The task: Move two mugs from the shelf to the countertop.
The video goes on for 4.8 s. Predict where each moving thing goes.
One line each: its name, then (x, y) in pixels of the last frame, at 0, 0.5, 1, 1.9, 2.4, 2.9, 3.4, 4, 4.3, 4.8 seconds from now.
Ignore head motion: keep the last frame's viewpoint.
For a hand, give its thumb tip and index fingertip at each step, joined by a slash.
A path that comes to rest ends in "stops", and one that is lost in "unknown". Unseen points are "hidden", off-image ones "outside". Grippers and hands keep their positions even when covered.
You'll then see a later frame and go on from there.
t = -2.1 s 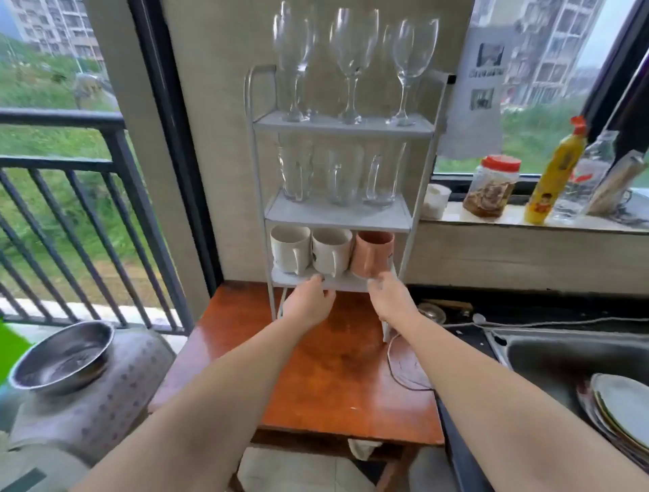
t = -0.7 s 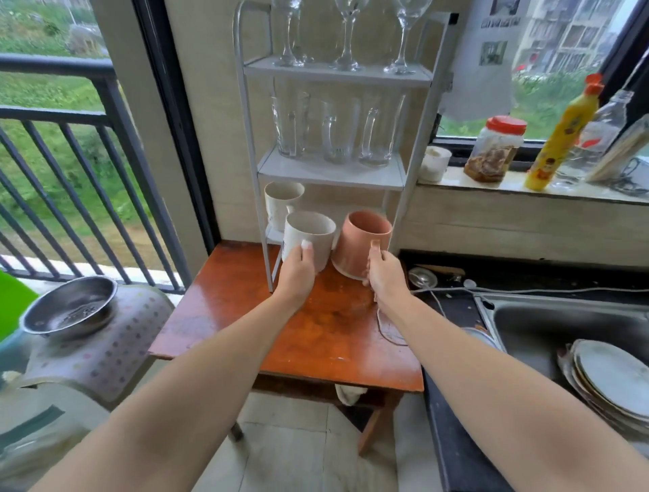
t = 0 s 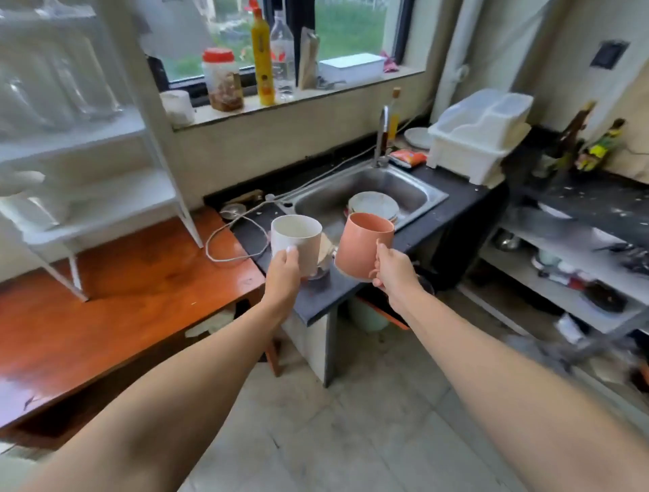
white ceramic mug: (296, 243) (577, 319) outside outside outside outside outside outside stops
pink ceramic mug: (364, 246) outside outside outside outside outside outside outside stops
left hand: (292, 247)/(304, 254) (568, 326)/(562, 323) outside outside outside outside outside outside outside outside
right hand: (379, 243)/(372, 260) outside outside outside outside outside outside outside outside outside

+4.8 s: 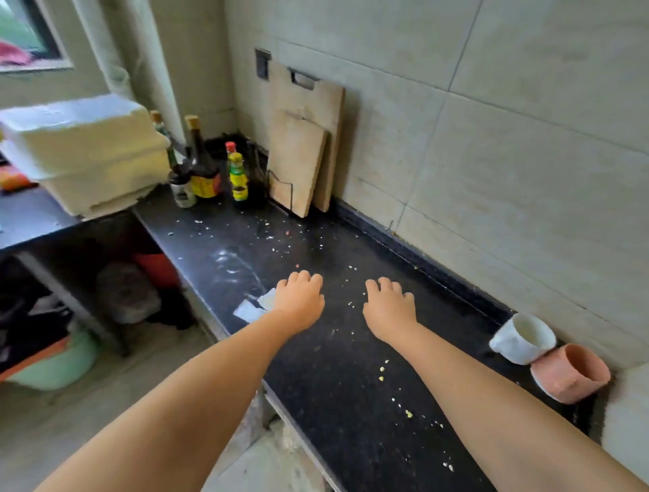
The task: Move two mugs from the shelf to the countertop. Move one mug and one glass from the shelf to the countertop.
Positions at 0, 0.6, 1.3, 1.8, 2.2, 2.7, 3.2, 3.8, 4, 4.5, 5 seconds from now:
left hand: (320, 291)/(316, 282) outside outside unknown
right hand: (368, 303)/(369, 282) outside outside outside outside outside outside unknown

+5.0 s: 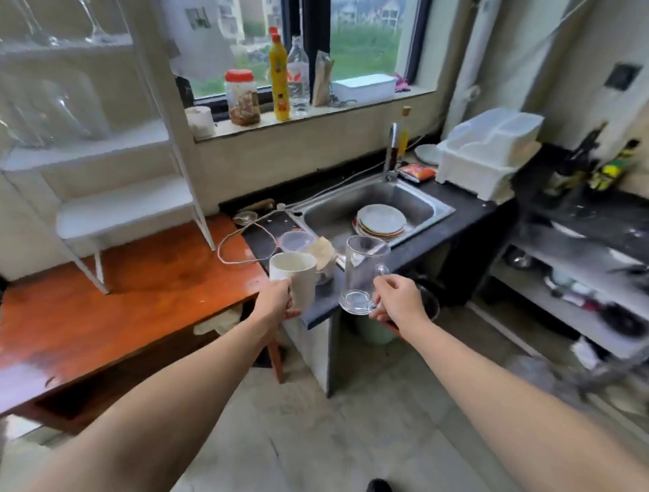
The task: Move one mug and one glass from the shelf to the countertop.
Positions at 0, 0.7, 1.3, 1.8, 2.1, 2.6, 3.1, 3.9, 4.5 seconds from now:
white ceramic mug: (293, 279) (629, 372) outside outside outside outside outside outside outside
tall clear glass mug: (364, 275) outside outside outside outside outside outside outside outside
left hand: (290, 281)/(295, 285) (626, 380)/(621, 379) outside outside outside outside outside outside outside
right hand: (377, 281)/(375, 296) outside outside outside outside outside outside outside outside

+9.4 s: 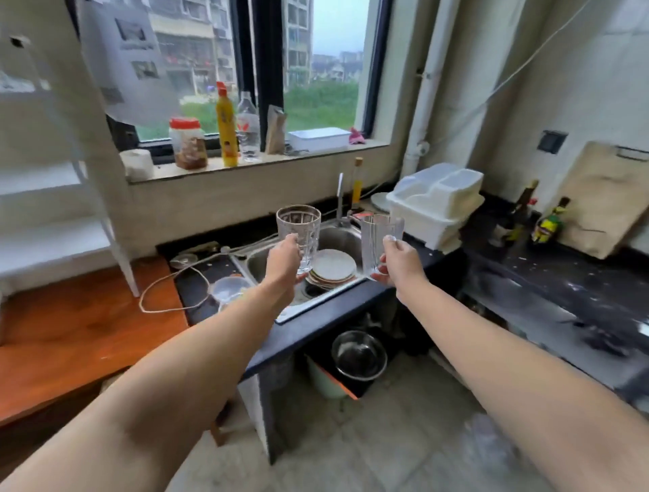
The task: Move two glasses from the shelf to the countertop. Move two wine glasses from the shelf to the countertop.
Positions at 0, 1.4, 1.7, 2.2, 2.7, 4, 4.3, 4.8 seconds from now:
faceted clear glass mug: (299, 236) outside outside outside outside hidden outside hidden
ribbed clear glass mug: (381, 244) outside outside outside outside outside outside hidden
left hand: (297, 241)/(306, 246) outside outside outside outside outside outside outside/(646, 333)
right hand: (386, 236)/(377, 249) outside outside outside outside outside outside outside

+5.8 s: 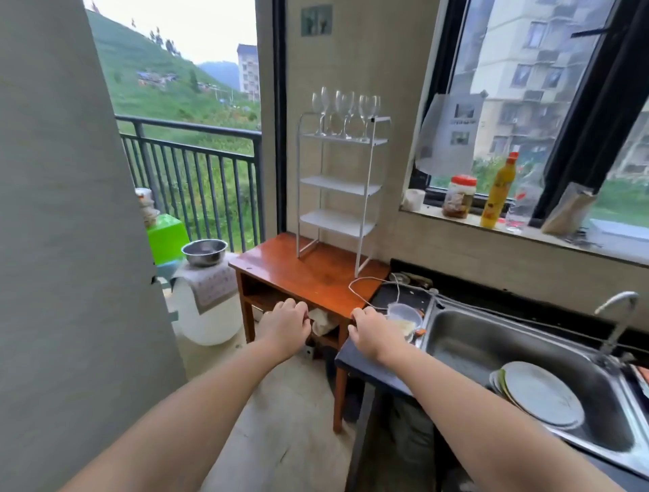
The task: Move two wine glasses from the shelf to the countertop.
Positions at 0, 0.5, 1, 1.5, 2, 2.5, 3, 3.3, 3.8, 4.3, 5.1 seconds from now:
large clear wine glass: (345, 113) (345, 113) (345, 113) (344, 111) (335, 99) (324, 135) (383, 235) (439, 351) outside hidden hidden
clear wine glass: (367, 116) (367, 116) (367, 116) (366, 113) (360, 101) (366, 141) (423, 273) (486, 444) hidden hidden hidden
left hand: (308, 314)/(304, 313) (303, 213)/(301, 217) (327, 134)/(329, 138) (341, 124)/(342, 129) (332, 110)/(335, 116) (324, 145)/(326, 151) (378, 248)/(374, 255) (433, 367)/(419, 373) outside unknown
right hand: (350, 322)/(354, 317) (330, 215)/(334, 213) (343, 131)/(353, 123) (359, 125)/(369, 121) (360, 110)/(363, 108) (359, 149)/(362, 149) (412, 280)/(409, 280) (471, 448)/(458, 442) unknown

